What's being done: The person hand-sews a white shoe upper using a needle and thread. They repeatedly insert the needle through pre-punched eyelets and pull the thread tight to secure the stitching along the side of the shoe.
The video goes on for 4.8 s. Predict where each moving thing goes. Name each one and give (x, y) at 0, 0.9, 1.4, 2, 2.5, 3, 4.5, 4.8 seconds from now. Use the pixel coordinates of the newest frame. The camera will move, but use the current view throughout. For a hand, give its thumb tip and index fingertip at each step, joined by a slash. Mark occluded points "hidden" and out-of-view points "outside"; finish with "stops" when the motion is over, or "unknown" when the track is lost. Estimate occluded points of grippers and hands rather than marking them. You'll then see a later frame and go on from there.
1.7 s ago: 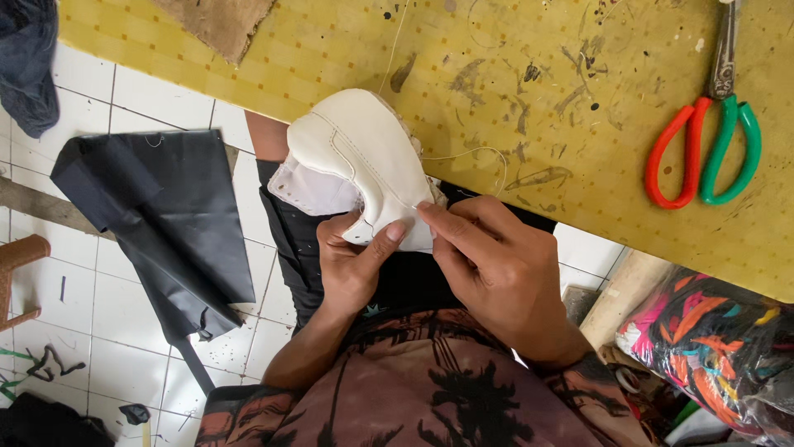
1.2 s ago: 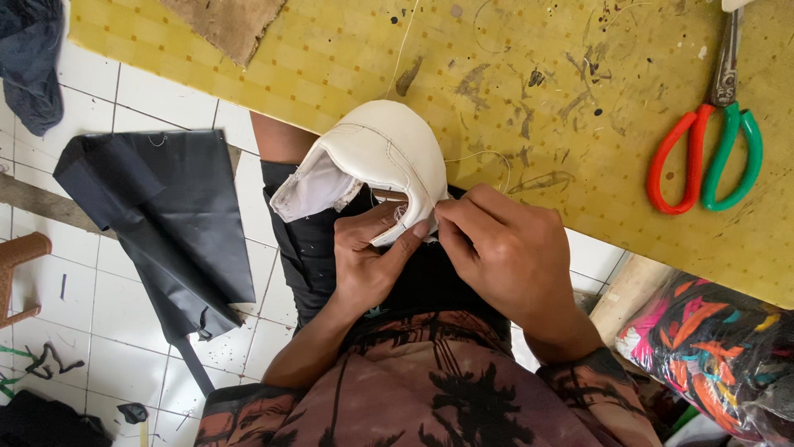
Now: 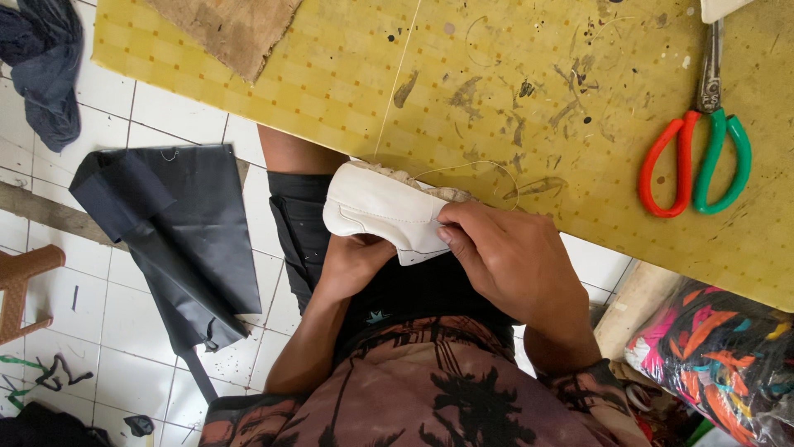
white leather shoe upper: (387, 211) (372, 220) (368, 224) (376, 221) (384, 205) (381, 216) (368, 218) (368, 214)
sewing needle with white thread: (437, 222) (417, 222) (418, 221) (427, 216) (430, 212) (426, 220) (423, 232) (427, 242)
left hand: (407, 240)/(404, 214) (389, 234)/(386, 213) (387, 240)/(378, 216) (399, 248)/(387, 218) (369, 226)/(378, 209) (400, 239)/(398, 214) (406, 243)/(405, 230) (406, 234)/(409, 239)
right hand: (448, 233)/(451, 228) (427, 232)/(423, 229) (428, 228)/(423, 229) (439, 221)/(431, 223) (441, 216)/(434, 221) (438, 224)/(427, 226) (438, 240)/(429, 235) (445, 252)/(438, 254)

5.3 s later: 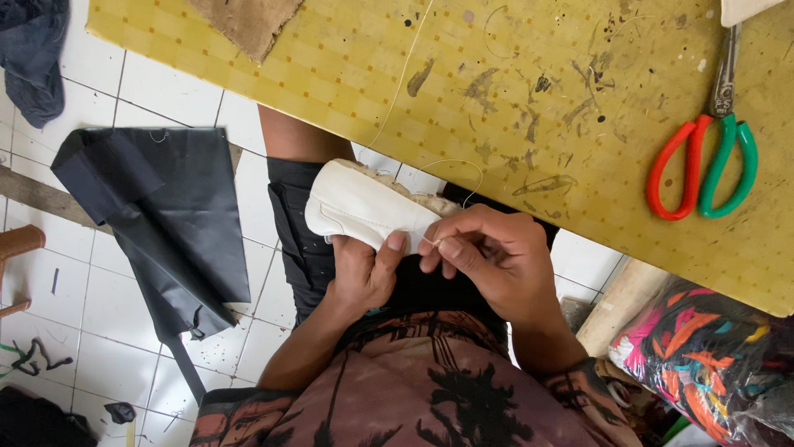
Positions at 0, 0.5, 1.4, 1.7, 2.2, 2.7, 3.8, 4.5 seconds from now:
white leather shoe upper: (368, 207) (362, 210) (360, 204) (351, 204) (371, 217) (357, 215) (405, 229) (410, 228)
sewing needle with white thread: (431, 242) (439, 252) (420, 207) (407, 212) (581, 144) (452, 243) (450, 232) (459, 238)
left hand: (401, 235)/(397, 248) (395, 235)/(382, 263) (407, 231)/(408, 222) (388, 227)/(387, 242) (372, 234)/(357, 260) (373, 239)/(381, 247) (372, 199)/(403, 195) (361, 207)/(367, 206)
right hand: (436, 248)/(429, 249) (466, 337)/(435, 298) (432, 262)/(417, 221) (428, 274)/(411, 223) (584, 175)/(588, 156) (456, 247)/(454, 252) (463, 236)/(468, 243) (470, 236)/(480, 274)

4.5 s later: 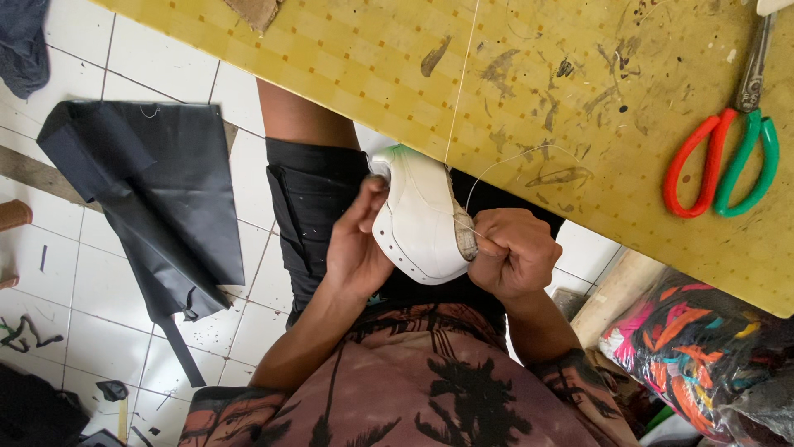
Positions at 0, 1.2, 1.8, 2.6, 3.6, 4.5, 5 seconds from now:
white leather shoe upper: (417, 217) (405, 229) (400, 112) outside (442, 7) stops
sewing needle with white thread: (470, 230) (467, 291) (492, 172) (757, 34) (520, 41) (518, 32) (521, 29)
left hand: (366, 194)/(373, 194) (396, 242)/(400, 240) (412, 275)/(433, 188) (471, 45)/(489, 12) (490, 57)/(494, 68) (477, 45)/(498, 64) (479, 43)/(503, 57)
right hand: (483, 228)/(490, 268) (480, 325)/(476, 319) (498, 183)/(500, 182) outside (550, 61)/(532, 43) (553, 52)/(526, 29) (551, 51)/(522, 28)

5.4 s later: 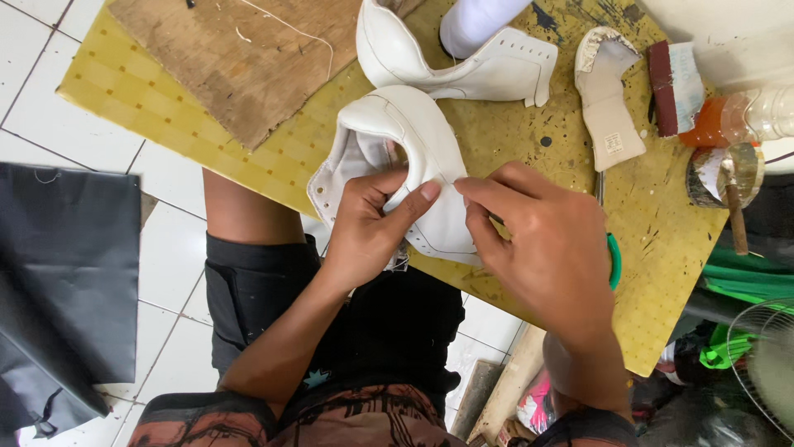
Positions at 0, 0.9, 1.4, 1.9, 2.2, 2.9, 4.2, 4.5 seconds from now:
white leather shoe upper: (404, 168) (419, 187) (429, 215) (436, 203) (428, 204) (418, 202) (410, 200) (410, 198)
sewing needle with white thread: (455, 185) (464, 192) (470, 206) (484, 205) (470, 196) (459, 201) (449, 197) (452, 190)
left hand: (435, 190)/(421, 222) (397, 194)/(429, 184) (436, 225)/(454, 222) (398, 181)/(411, 179) (430, 209)/(434, 198) (430, 221)/(439, 203) (419, 220)/(409, 240) (420, 224)/(406, 248)
right hand: (478, 203)/(457, 195) (481, 207)/(483, 210) (482, 218)/(483, 216) (496, 217)/(507, 221) (478, 209)/(487, 205) (469, 210)/(479, 212) (456, 208)/(468, 209) (463, 198)/(475, 210)

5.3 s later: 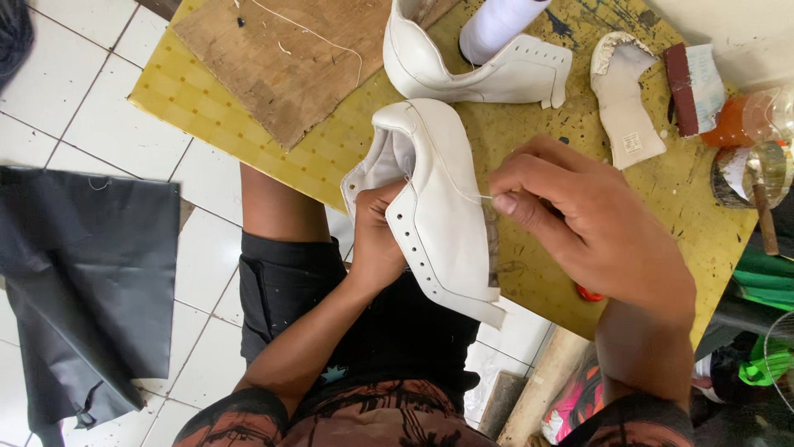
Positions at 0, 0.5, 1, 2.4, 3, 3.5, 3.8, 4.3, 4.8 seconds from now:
white leather shoe upper: (432, 205) (429, 215) (434, 215) (407, 191) (421, 197) (443, 197) stops
sewing needle with white thread: (486, 197) (470, 199) (499, 228) (462, 185) (495, 177) (551, 200) (607, 175) (485, 202) (492, 204)
left hand: (428, 217)/(403, 235) (440, 218)/(429, 223) (447, 218)/(438, 225) (387, 207)/(392, 193) (392, 199)/(409, 214) (445, 208)/(413, 234) (431, 207)/(402, 245) (419, 202)/(404, 240) (417, 197)/(394, 240)
right hand: (501, 203)/(496, 210) (475, 207)/(464, 204) (507, 275)/(483, 194) (480, 208)/(478, 176) (516, 177)/(509, 153) (582, 199)/(561, 208) (645, 177)/(629, 201) (470, 221)/(474, 170) (495, 219)/(496, 231)

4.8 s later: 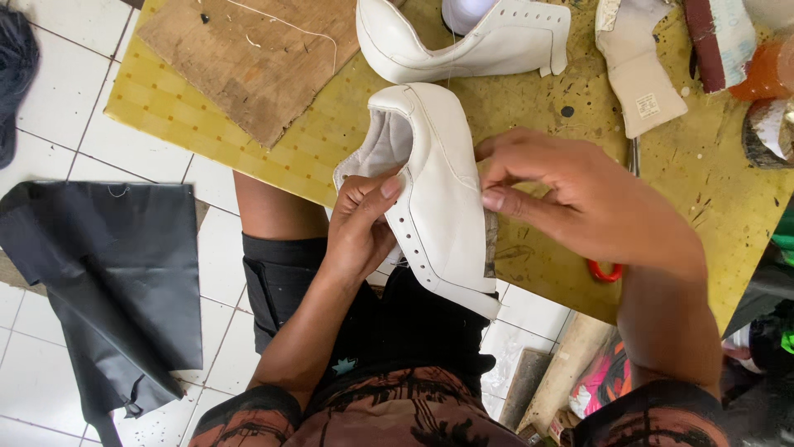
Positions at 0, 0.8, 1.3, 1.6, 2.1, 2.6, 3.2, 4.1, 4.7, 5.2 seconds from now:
white leather shoe upper: (428, 189) (424, 201) (413, 204) (405, 205) (411, 191) (415, 171) stops
sewing needle with white thread: (481, 189) (478, 216) (467, 221) (458, 224) (468, 191) (517, 165) (461, 181) stops
left hand: (401, 187)/(383, 233) (404, 195)/(423, 173) (421, 217)/(407, 230) (417, 218)/(402, 231) (320, 185)/(391, 154) (438, 203)/(442, 172) (436, 199)/(440, 185) (434, 201)/(437, 189) (452, 213)/(415, 235) (449, 212)/(415, 232)
right hand: (485, 206)/(488, 218) (488, 232)/(491, 243) (471, 237)/(473, 242) (467, 239)/(472, 246) (474, 203)/(484, 213) (530, 175)/(512, 176) (496, 200)/(465, 182) (489, 198)/(463, 187) (479, 197)/(483, 212) (477, 191)/(486, 203)

